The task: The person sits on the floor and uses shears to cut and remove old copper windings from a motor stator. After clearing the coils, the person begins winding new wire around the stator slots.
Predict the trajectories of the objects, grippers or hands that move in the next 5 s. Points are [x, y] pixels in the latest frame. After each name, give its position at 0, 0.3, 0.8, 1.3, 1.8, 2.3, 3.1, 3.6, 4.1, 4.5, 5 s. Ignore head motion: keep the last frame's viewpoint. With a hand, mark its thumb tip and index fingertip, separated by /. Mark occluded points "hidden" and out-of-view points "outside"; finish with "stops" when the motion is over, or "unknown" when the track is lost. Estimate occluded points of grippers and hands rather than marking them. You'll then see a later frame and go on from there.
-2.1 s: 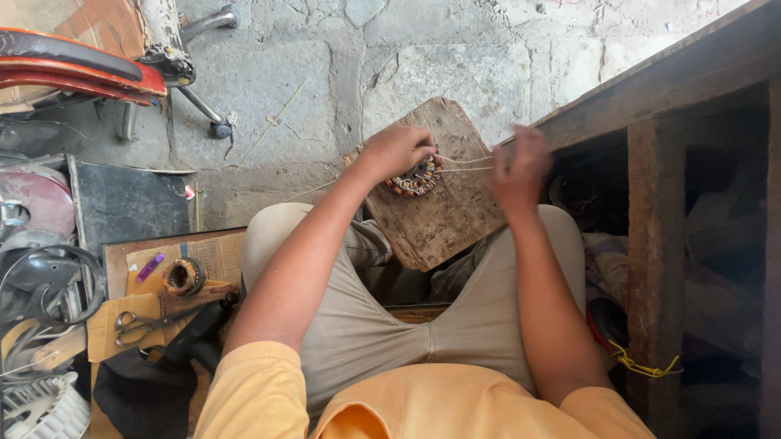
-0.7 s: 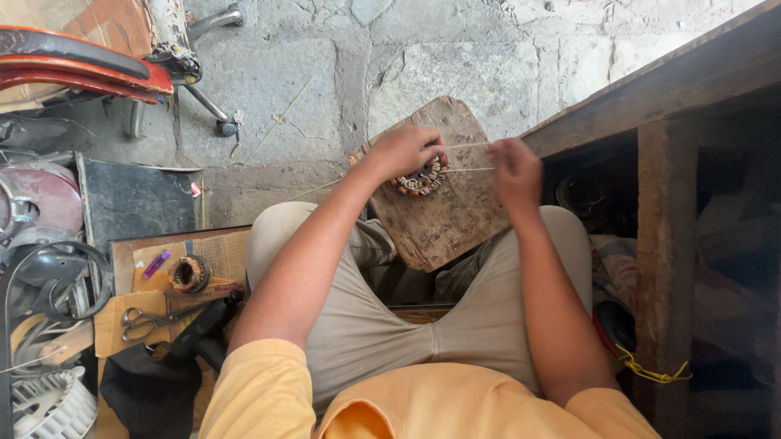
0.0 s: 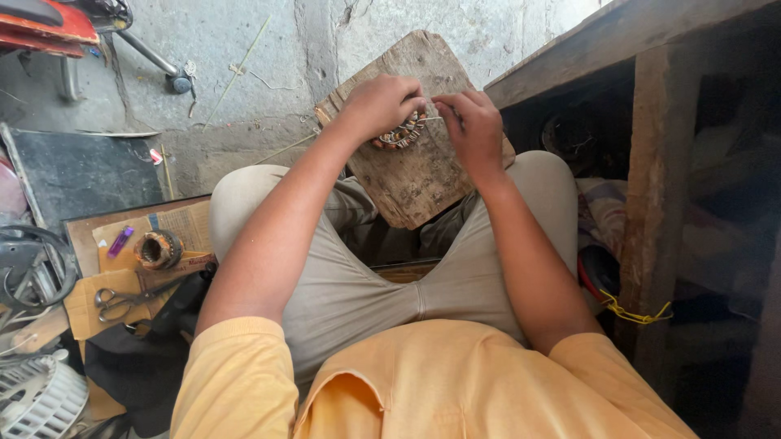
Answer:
left hand: [424, 102]/[415, 103] [419, 100]/[413, 98] [411, 121]/[411, 115] [414, 121]/[414, 117] [412, 109]/[413, 105] [404, 119]/[408, 111] [411, 125]/[407, 113] [411, 123]/[412, 114] [412, 125]/[412, 117] [421, 124]/[418, 120] [430, 127]/[423, 111]
right hand: [437, 102]/[438, 96] [443, 104]/[446, 96] [453, 109]/[458, 106] [455, 110]/[458, 108] [446, 115]/[451, 110] [446, 117]/[451, 111] [440, 117]/[446, 115] [440, 123]/[444, 115] [447, 119]/[449, 109] [451, 114]/[456, 108] [451, 110]/[459, 106]

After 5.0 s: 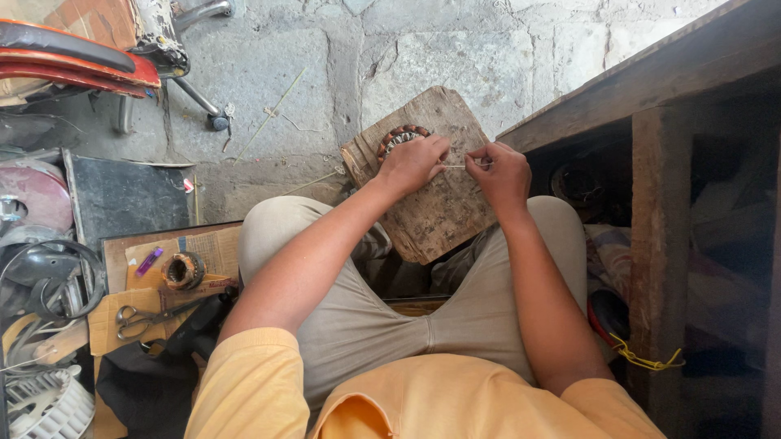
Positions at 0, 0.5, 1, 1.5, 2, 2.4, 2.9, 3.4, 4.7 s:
left hand: [446, 171]/[440, 157] [445, 160]/[441, 148] [439, 153]/[439, 147] [441, 154]/[437, 151] [435, 148]/[434, 148] [439, 149]/[437, 142] [425, 159]/[427, 155] [426, 159]/[429, 156] [434, 169]/[429, 159]

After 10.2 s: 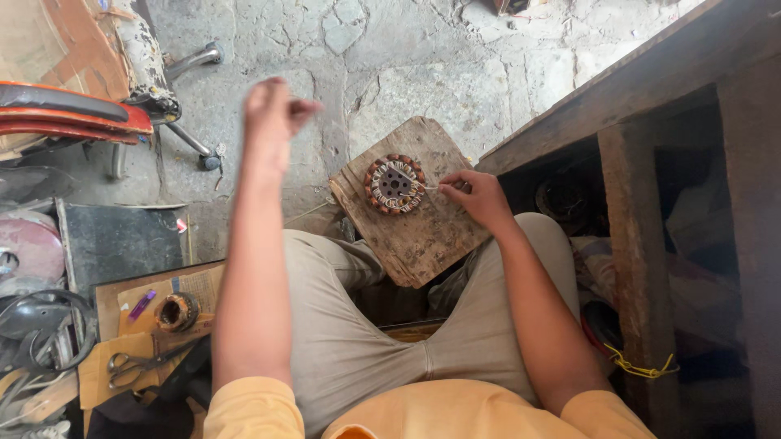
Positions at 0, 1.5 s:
left hand: [284, 90]/[285, 85] [381, 174]/[372, 174]

